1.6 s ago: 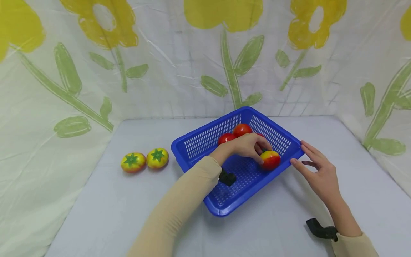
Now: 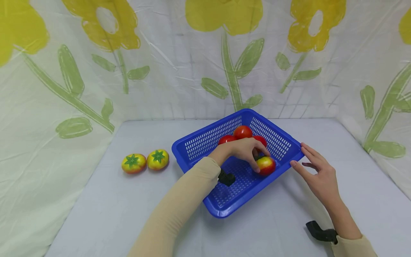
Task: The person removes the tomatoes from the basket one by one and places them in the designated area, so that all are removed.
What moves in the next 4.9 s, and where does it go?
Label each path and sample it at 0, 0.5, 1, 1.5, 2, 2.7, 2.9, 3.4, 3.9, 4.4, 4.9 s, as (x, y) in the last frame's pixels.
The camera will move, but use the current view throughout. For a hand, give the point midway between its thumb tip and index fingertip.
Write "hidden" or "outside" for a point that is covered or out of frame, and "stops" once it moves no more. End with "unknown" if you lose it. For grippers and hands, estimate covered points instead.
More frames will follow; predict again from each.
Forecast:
yellow and red tomato with green leaves: (265, 166) (263, 167) (264, 167) (266, 164) (267, 163) (265, 152) (257, 149) (225, 135) (169, 140) (120, 154) (103, 159)
left hand: (263, 163) (262, 165) (263, 164) (265, 162) (266, 161) (266, 150) (259, 147) (224, 133) (166, 138) (117, 150) (96, 157)

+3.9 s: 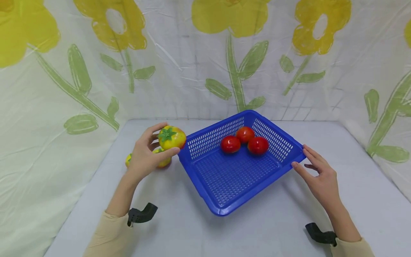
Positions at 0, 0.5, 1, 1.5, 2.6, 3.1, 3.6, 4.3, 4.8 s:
yellow and red tomato with green leaves: (172, 138) (125, 150) (108, 156) (109, 157) (114, 162) stops
left hand: (170, 136) (121, 147) (101, 153) (101, 156) (106, 160) stops

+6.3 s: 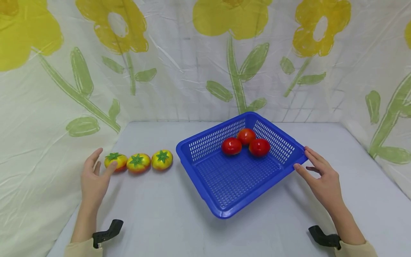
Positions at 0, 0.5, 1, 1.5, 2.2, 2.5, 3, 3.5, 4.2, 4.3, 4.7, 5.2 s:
left hand: (105, 155) (111, 155) (133, 154) (195, 153) (234, 141) (247, 139) (259, 138) (261, 138) (258, 143) (258, 144) (258, 148) (263, 151)

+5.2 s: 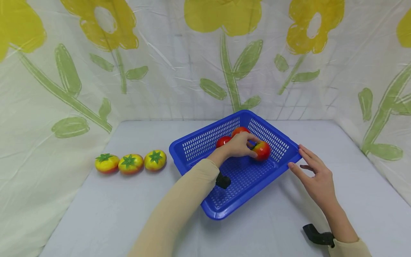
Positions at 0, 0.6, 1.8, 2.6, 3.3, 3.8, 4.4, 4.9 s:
yellow and red tomato with green leaves: (261, 151) (264, 154) (268, 157) (267, 157) (267, 155) (267, 152) stops
left hand: (257, 150) (261, 152) (265, 155) (267, 156) (267, 154) (268, 150) stops

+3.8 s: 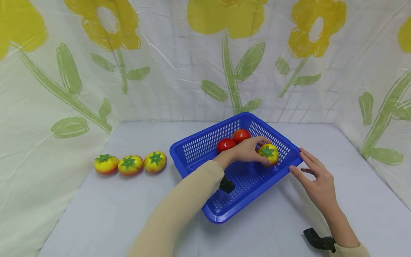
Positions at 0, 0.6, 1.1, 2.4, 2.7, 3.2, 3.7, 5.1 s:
yellow and red tomato with green leaves: (268, 155) (268, 153) (269, 153) (248, 129) (227, 131) (206, 138) (183, 142) (144, 168)
left hand: (269, 153) (268, 151) (269, 151) (246, 126) (225, 128) (204, 136) (179, 140) (138, 167)

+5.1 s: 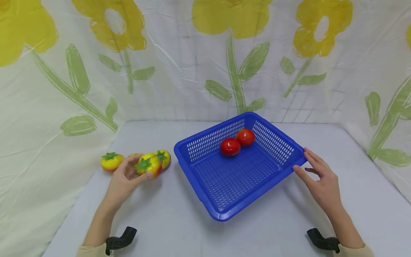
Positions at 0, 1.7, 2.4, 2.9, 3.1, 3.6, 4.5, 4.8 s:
yellow and red tomato with green leaves: (149, 166) (153, 180) stops
left hand: (144, 165) (149, 178) (149, 178) (148, 177) (147, 176) (145, 175) (142, 172) (141, 171)

